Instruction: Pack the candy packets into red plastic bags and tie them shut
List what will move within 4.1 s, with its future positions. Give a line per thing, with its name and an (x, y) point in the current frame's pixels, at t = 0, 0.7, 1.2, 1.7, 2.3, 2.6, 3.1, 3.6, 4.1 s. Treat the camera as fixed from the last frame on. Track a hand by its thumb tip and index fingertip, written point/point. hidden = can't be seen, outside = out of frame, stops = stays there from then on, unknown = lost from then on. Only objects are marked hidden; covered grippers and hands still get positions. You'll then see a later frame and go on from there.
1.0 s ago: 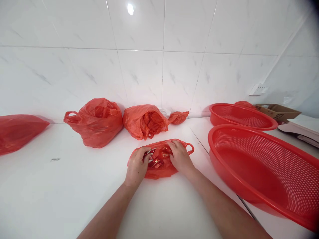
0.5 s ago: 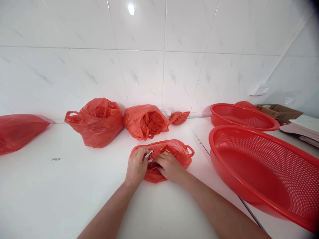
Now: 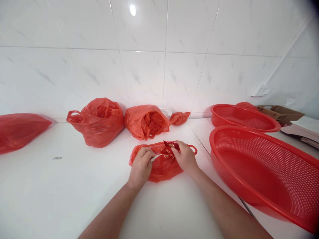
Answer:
red and gold candy packet: hidden hidden hidden (160, 152) (161, 153) (159, 153) (168, 150) (167, 154) (167, 154)
red and white candy packet: (155, 158) (148, 157) (146, 152) (148, 155) (149, 154) (147, 154) (147, 155) (149, 154) (150, 154)
red and white candy packet: (172, 146) (160, 163) (161, 167) stops
left hand: (147, 160)/(156, 158) (148, 160)/(148, 152) (145, 153)/(148, 151) (144, 153)/(149, 153) (147, 154)/(150, 151) (147, 155)/(149, 151) (143, 158)/(150, 151) (145, 155)/(149, 150) (146, 155)/(149, 149)
right hand: (174, 148)/(171, 145) (169, 159)/(164, 154) (168, 152)/(165, 153) (172, 149)/(170, 150) (172, 155)/(167, 149) (174, 154)/(169, 147) (175, 145)/(170, 147) (170, 148)/(169, 150) (171, 147)/(168, 151)

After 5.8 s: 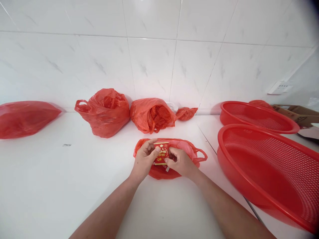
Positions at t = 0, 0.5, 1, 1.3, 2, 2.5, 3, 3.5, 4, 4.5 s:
red and gold candy packet: (161, 153) (164, 151) (165, 151) (165, 150) (161, 147) (156, 142) stops
left hand: (159, 147)/(159, 140) (159, 150)/(159, 141) (154, 150)/(158, 143) (160, 159)/(159, 140) (155, 153)/(157, 140) (152, 148)/(151, 137) (152, 148)/(151, 137) (151, 147)/(150, 137) (150, 147)/(149, 137) (151, 148)/(152, 138)
right hand: (166, 158)/(167, 159) (172, 148)/(174, 153) (173, 146)/(174, 151) (172, 145)/(174, 151) (170, 141)/(169, 146) (168, 149)/(164, 147) (167, 153)/(166, 143) (173, 145)/(170, 145) (176, 143)/(175, 148) (179, 142)/(176, 146)

